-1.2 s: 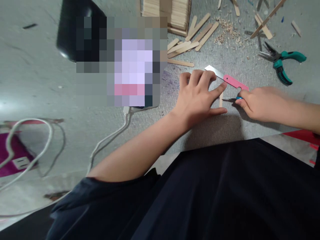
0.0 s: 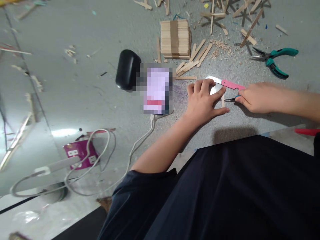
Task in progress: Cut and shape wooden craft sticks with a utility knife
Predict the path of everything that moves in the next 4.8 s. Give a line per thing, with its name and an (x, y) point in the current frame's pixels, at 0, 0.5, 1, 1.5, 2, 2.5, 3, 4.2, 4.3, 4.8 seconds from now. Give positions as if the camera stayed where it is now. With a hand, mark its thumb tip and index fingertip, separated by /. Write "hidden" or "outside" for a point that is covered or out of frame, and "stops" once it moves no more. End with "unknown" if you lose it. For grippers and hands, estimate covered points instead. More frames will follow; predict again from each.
blue-handled pliers: (235, 99) (239, 93) (242, 92) (241, 94) (239, 94) (235, 98) (235, 100) stops
left hand: (229, 113)/(225, 89) (232, 115)/(223, 88) (227, 108)/(215, 99) (220, 99)/(216, 99) (216, 98)/(216, 96) (215, 96)/(217, 96) (216, 100)/(215, 102) (218, 104)/(215, 104) stops
right hand: (234, 99)/(242, 101) (239, 92)/(247, 100) (242, 91)/(250, 99) (242, 96)/(244, 98) (240, 95)/(242, 97) (233, 100)/(240, 98) (231, 102)/(242, 101) (229, 103)/(240, 102) stops

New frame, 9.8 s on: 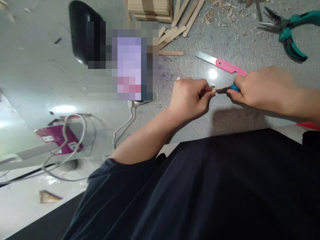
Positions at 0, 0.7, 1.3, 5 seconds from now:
blue-handled pliers: (231, 88) (237, 80) (237, 74) (249, 98)
short wooden craft stick: (218, 88) (221, 86) (225, 91) (222, 85)
left hand: (212, 93)/(207, 96) (211, 92)/(207, 93) (224, 102)/(215, 89) (220, 96)/(224, 74)
right hand: (226, 93)/(240, 90) (230, 81)/(239, 87) (233, 75)/(241, 84) (233, 102)/(226, 100)

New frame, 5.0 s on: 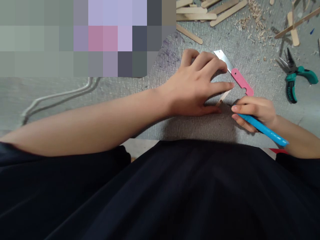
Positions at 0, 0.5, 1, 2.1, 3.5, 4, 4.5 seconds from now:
blue-handled pliers: (250, 120) (251, 119) (252, 119) (249, 122) (256, 113) (256, 113) (254, 116)
right hand: (232, 117)/(229, 114) (233, 116)/(229, 114) (235, 114)/(229, 112) (233, 116)/(231, 115) (238, 111)/(234, 105) (238, 111)/(233, 106) (238, 111)/(233, 108)

